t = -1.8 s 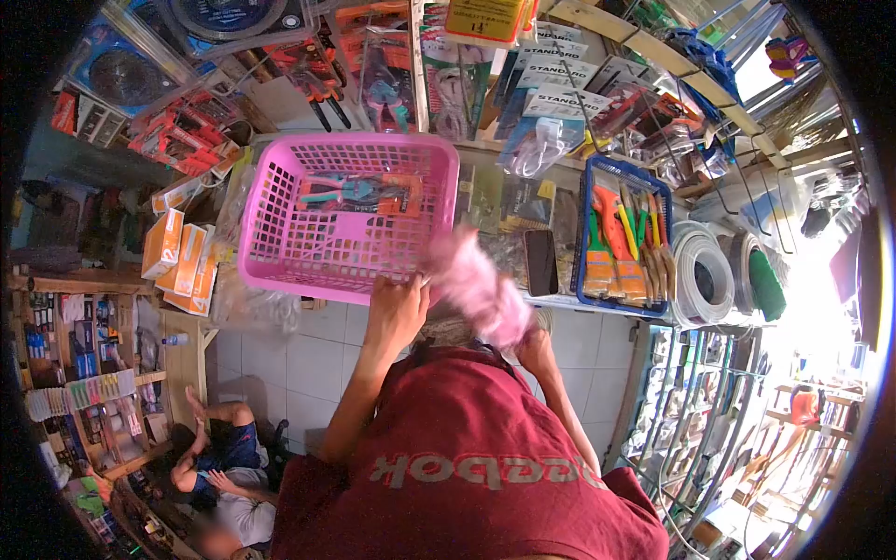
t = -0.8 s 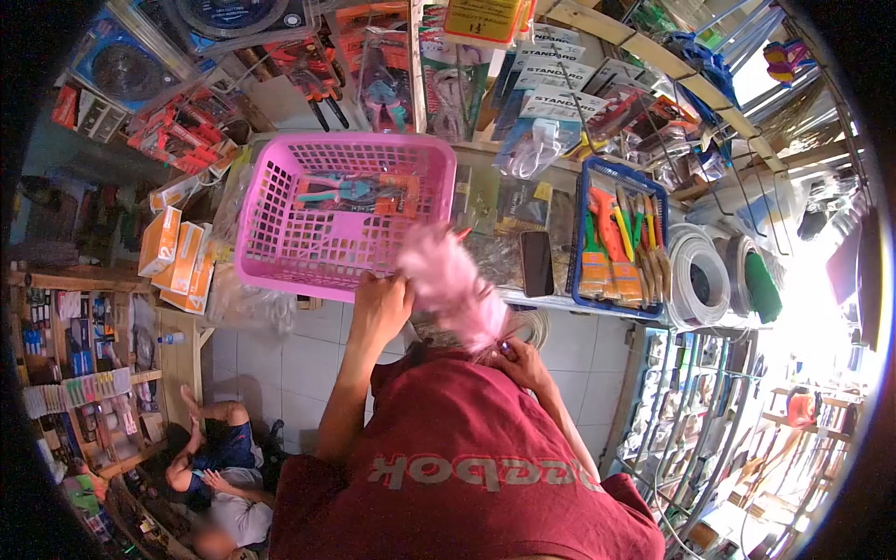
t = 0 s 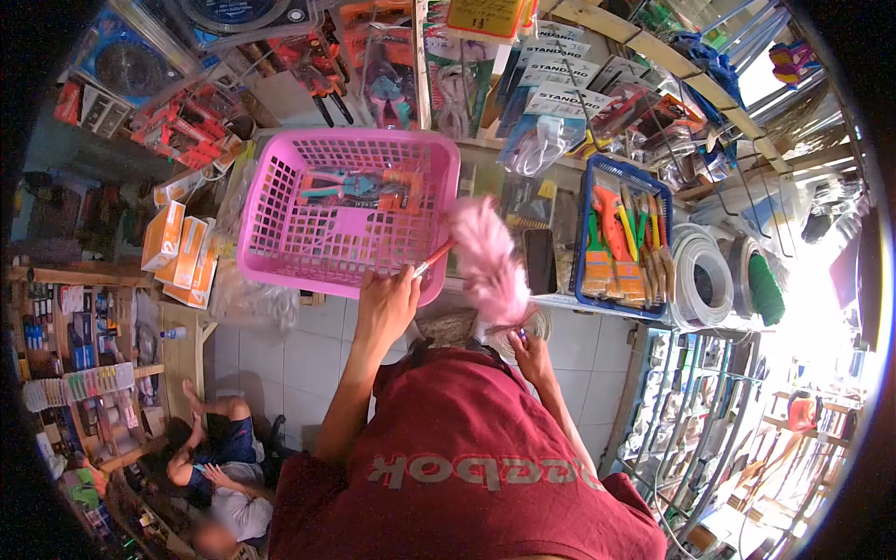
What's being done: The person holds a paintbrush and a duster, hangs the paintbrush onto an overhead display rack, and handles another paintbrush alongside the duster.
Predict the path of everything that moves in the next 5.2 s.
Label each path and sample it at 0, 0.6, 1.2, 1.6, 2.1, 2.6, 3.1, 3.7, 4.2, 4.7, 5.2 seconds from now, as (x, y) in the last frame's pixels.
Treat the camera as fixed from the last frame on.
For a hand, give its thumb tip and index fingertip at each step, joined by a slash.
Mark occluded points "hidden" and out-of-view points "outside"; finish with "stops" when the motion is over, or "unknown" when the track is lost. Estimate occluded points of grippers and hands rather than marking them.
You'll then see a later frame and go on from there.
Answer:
pink feather duster: (494, 273) (487, 276) (476, 277) (467, 283) (456, 298) (461, 296) (485, 278) (464, 280) (498, 259) (481, 280) (465, 297)
red-handled paintbrush: (431, 260) (429, 261) (424, 260) (414, 261) (416, 268) (414, 268) (421, 257) (422, 252) (433, 246) stops
left hand: (416, 280)/(410, 280) (415, 279)/(406, 280) (417, 277)/(412, 270) (405, 274)/(409, 252) (405, 276)/(411, 252) (409, 279)/(407, 254) stops
right hand: (505, 340)/(514, 346) (502, 341)/(508, 345) (503, 341)/(513, 345) (502, 339)/(510, 348) (486, 352)/(491, 363) (480, 353)/(489, 363) (494, 339)/(501, 348) (497, 328)/(504, 333) (506, 322)/(512, 328) (512, 327)/(518, 333) (511, 332)/(518, 336)

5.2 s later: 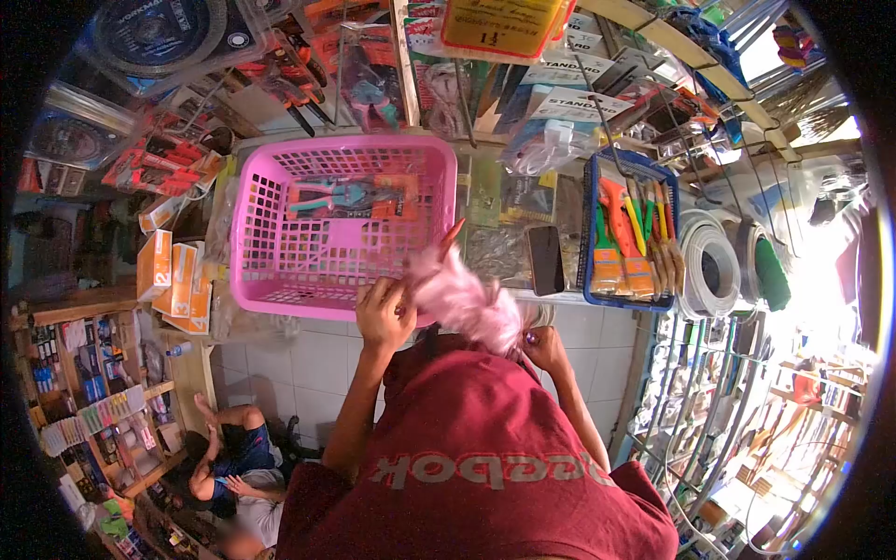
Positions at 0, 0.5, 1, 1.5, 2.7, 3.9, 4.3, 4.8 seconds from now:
pink feather duster: (470, 304) (478, 292) (491, 275) (447, 294) (486, 293) stops
right hand: (520, 338)/(527, 341) (520, 339)/(524, 342) (523, 329)/(529, 333) (499, 337)/(504, 334) (518, 349)/(523, 344) (530, 355)/(534, 337) (533, 355)/(532, 340) (527, 356)/(530, 349)

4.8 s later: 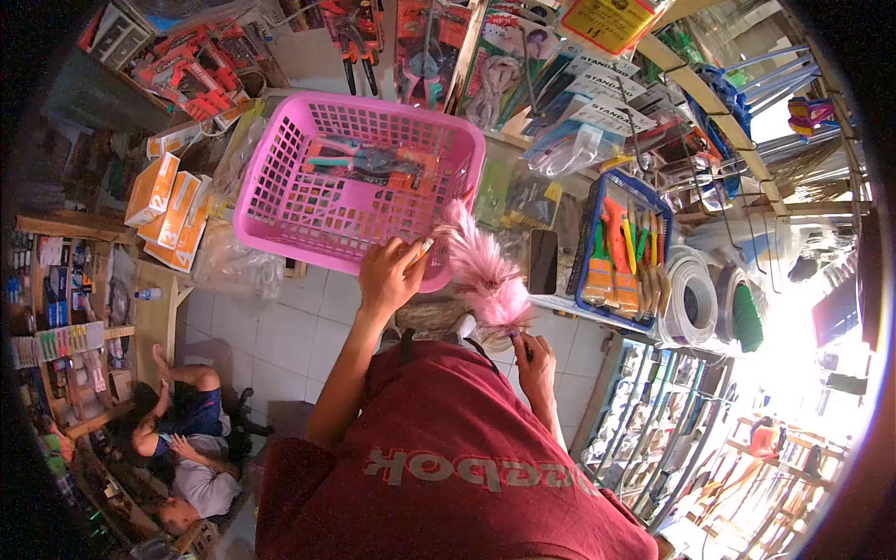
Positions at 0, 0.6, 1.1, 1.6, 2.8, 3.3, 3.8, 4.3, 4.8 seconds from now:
pink feather duster: (487, 274) (492, 274) (494, 273) (500, 272) (512, 259) (513, 259) (508, 267) (508, 263) (519, 252)
right hand: (518, 342)/(520, 338) (519, 340)/(528, 335) (520, 339)/(530, 335) (533, 329)/(544, 327) (554, 319)/(566, 317) (559, 318)/(570, 313) stops

